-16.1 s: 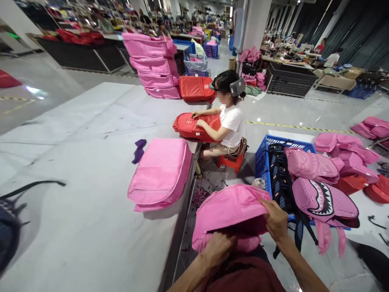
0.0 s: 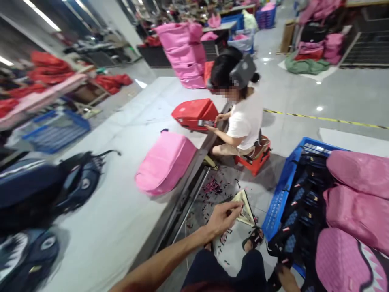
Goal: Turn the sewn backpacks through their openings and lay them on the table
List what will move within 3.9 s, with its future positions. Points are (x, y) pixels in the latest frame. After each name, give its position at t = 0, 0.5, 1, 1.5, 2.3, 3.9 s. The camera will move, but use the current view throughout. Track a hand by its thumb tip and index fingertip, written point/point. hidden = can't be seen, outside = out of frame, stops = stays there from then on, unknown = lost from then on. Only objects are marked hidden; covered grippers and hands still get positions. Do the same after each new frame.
pink inside-out backpack: (165, 163) (142, 167) (65, 228) outside outside outside
left hand: (239, 209)/(243, 205) (151, 192)/(152, 183) (122, 219)/(126, 227) (52, 274)/(37, 264) (60, 262)/(69, 254) (102, 284)/(116, 279)

